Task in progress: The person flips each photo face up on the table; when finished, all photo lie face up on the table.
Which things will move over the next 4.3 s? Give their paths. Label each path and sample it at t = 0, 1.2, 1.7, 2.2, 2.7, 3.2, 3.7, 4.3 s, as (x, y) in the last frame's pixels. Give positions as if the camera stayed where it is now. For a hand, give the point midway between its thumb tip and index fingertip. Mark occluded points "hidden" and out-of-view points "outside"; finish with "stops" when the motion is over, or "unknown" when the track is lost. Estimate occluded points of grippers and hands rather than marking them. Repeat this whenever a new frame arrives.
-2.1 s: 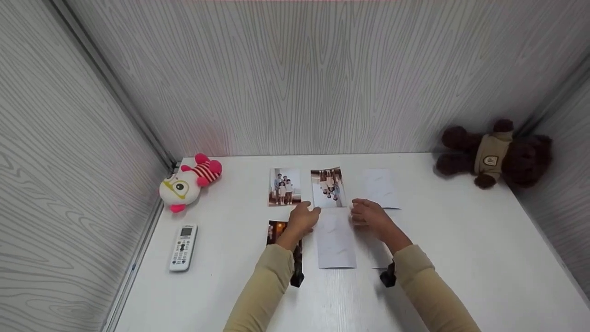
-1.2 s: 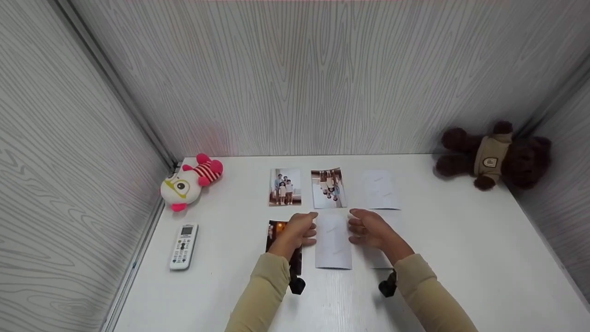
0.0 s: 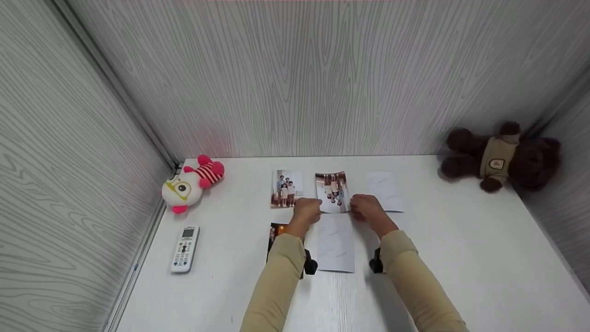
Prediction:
family group photo: (333, 192) (337, 177) (341, 194) (342, 185) (337, 196) (343, 193) (336, 191) (330, 193)
left hand: (317, 200) (321, 189) (320, 199) (322, 193) (312, 186) (323, 193) (322, 196) (317, 196)
right hand: (348, 194) (344, 186) (360, 189) (355, 191) (352, 191) (354, 189) (349, 193) (345, 197)

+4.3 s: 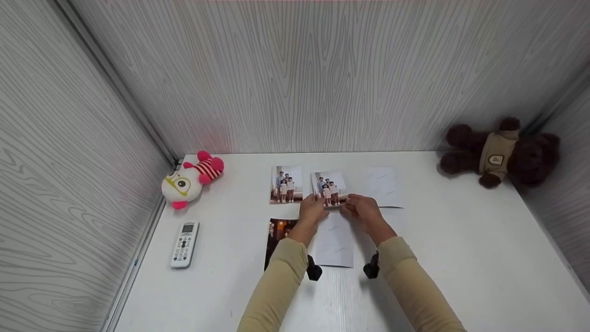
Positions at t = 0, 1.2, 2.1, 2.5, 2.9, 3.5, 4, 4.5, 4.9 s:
autumn dog photo: (334, 239) (334, 239) (334, 239) (336, 238) (338, 237) (342, 226) (342, 218) (343, 214) (342, 204)
left hand: (316, 192) (312, 194) (315, 217) (318, 219) (321, 219) (323, 210) (319, 203) stops
right hand: (345, 192) (354, 195) (355, 216) (352, 217) (353, 217) (350, 210) (350, 204) (352, 202) (351, 198)

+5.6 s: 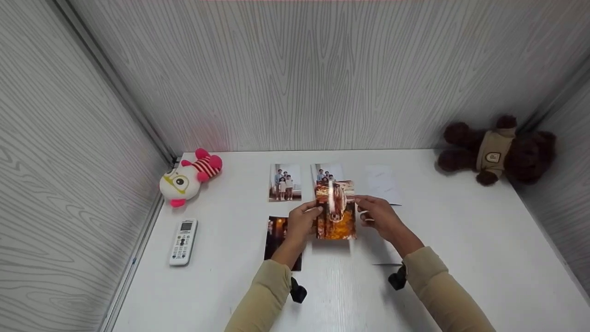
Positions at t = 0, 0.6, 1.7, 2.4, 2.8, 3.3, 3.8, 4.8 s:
autumn dog photo: (336, 209) (343, 216) (345, 206) (344, 204) (344, 199) (342, 205) (341, 215) (335, 235)
left hand: (317, 199) (326, 204) (321, 203) (318, 199) (322, 201) (318, 199) (319, 198) (314, 215)
right hand: (350, 194) (347, 197) (361, 190) (358, 193) (358, 193) (356, 196) (347, 206) (345, 221)

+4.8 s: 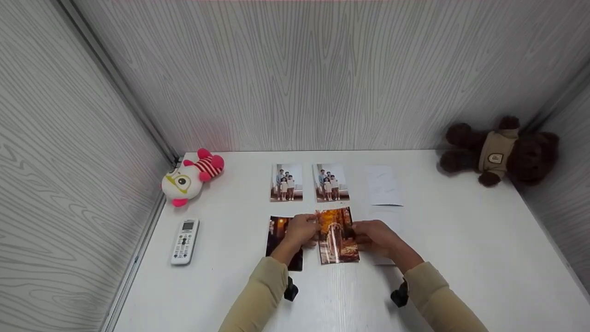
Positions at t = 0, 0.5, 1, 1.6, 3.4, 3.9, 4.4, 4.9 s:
autumn dog photo: (336, 235) (335, 239) (349, 230) stops
smiling man close-up photo: (383, 185) (383, 185) (383, 185) (383, 185) (390, 185) (382, 173) (378, 173) (374, 172)
left hand: (315, 215) (316, 209) (339, 192) (359, 177) (374, 188) (361, 172) (356, 171) (356, 167)
right hand: (347, 221) (349, 219) (381, 186) (395, 175) (401, 186) (392, 168) (388, 166) (386, 164)

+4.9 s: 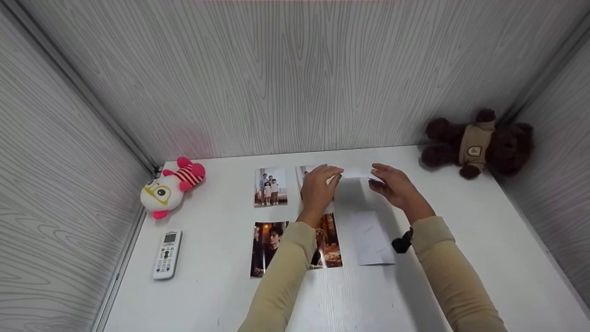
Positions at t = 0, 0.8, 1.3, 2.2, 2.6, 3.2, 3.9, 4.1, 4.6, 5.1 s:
left hand: (338, 168) (334, 169) (335, 172) (334, 176) (336, 178) (339, 169) (335, 164) (339, 169) (336, 175) (343, 190)
right hand: (368, 164) (364, 169) (363, 170) (372, 162) (379, 165) (376, 171) (365, 177) (359, 185) (369, 180) (375, 181)

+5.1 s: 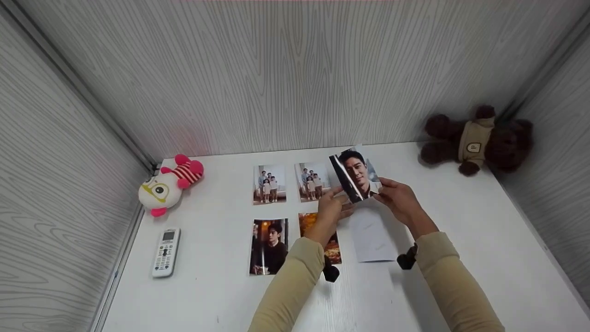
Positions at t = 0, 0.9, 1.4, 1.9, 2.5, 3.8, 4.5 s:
left hand: (342, 187) (341, 193) (341, 189) (339, 187) (344, 191) (347, 209) (353, 205)
right hand: (374, 178) (373, 183) (370, 184) (372, 183) (380, 184) (384, 208) (383, 203)

